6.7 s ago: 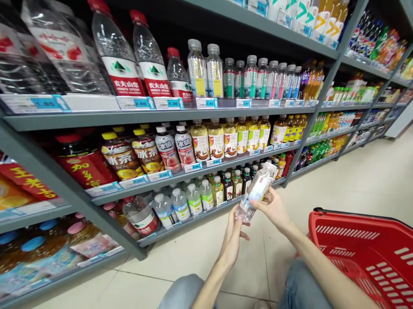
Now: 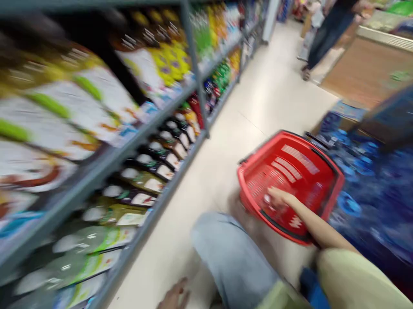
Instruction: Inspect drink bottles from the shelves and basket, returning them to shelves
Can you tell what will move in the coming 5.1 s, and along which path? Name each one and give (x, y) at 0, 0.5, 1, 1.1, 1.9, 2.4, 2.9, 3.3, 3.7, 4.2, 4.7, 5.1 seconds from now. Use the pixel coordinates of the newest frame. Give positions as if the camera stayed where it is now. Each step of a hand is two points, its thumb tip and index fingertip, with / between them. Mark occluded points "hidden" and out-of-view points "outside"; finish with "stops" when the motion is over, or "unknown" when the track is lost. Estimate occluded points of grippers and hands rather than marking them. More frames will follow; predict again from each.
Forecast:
clear soda water bottle with yellow label: hidden hidden (273, 208) (270, 207) outside outside (145, 292) (133, 301) outside outside outside outside

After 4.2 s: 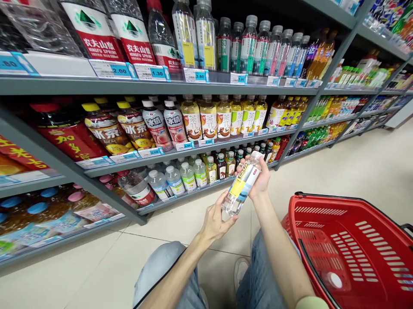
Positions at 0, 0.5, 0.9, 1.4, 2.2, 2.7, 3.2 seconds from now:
left hand: (236, 216)/(226, 191) (238, 215)/(225, 192) (236, 218)/(229, 204) (236, 213)/(228, 194) (233, 209)/(223, 191) (235, 214)/(229, 191) (223, 202)/(219, 189)
right hand: (260, 157)/(248, 158) (262, 157)/(249, 158) (262, 160)/(251, 159) (261, 160)/(247, 157) (253, 161)/(246, 153) (254, 163)/(247, 156) (250, 167)/(249, 162)

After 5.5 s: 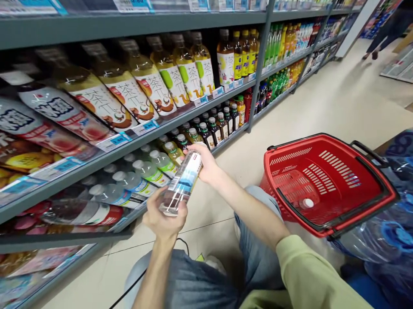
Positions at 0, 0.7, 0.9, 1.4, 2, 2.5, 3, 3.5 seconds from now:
clear soda water bottle with yellow label: (182, 183) (184, 174) (182, 175) (186, 179) (185, 175) (186, 176) (189, 175) (189, 175)
left hand: (183, 200)/(165, 188) (189, 193)/(170, 181) (193, 197)/(173, 183) (193, 202)/(185, 187) (181, 190)/(163, 186) (173, 186)/(184, 188) (173, 188)/(181, 190) (186, 198)/(184, 189)
right hand: (186, 147)/(188, 149) (177, 146)/(181, 148) (170, 147)/(173, 149) (176, 148)/(178, 148) (193, 149)/(196, 151) (187, 152)/(189, 148) (188, 144)/(198, 146) (192, 144)/(196, 149)

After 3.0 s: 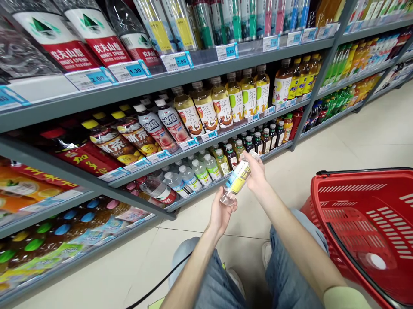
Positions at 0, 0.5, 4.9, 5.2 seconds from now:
clear soda water bottle with yellow label: (238, 179) (239, 178) hidden (195, 13)
left hand: (224, 186)/(228, 190) (233, 198)/(235, 189) (239, 223)/(239, 211) (238, 225)/(238, 213)
right hand: (242, 152)/(249, 155) (245, 153)/(248, 157) (372, 226)/(380, 221) (376, 255)/(380, 249)

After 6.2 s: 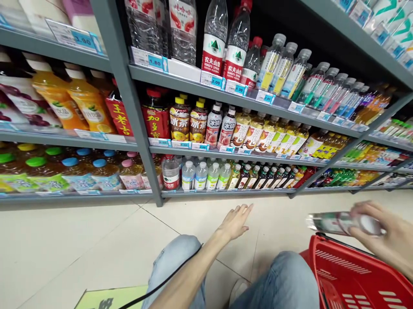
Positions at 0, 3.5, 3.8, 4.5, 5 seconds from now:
left hand: (248, 232)/(252, 205) (254, 227)/(259, 216) (255, 212)/(248, 195) (248, 199)/(251, 220) (249, 199)/(250, 209)

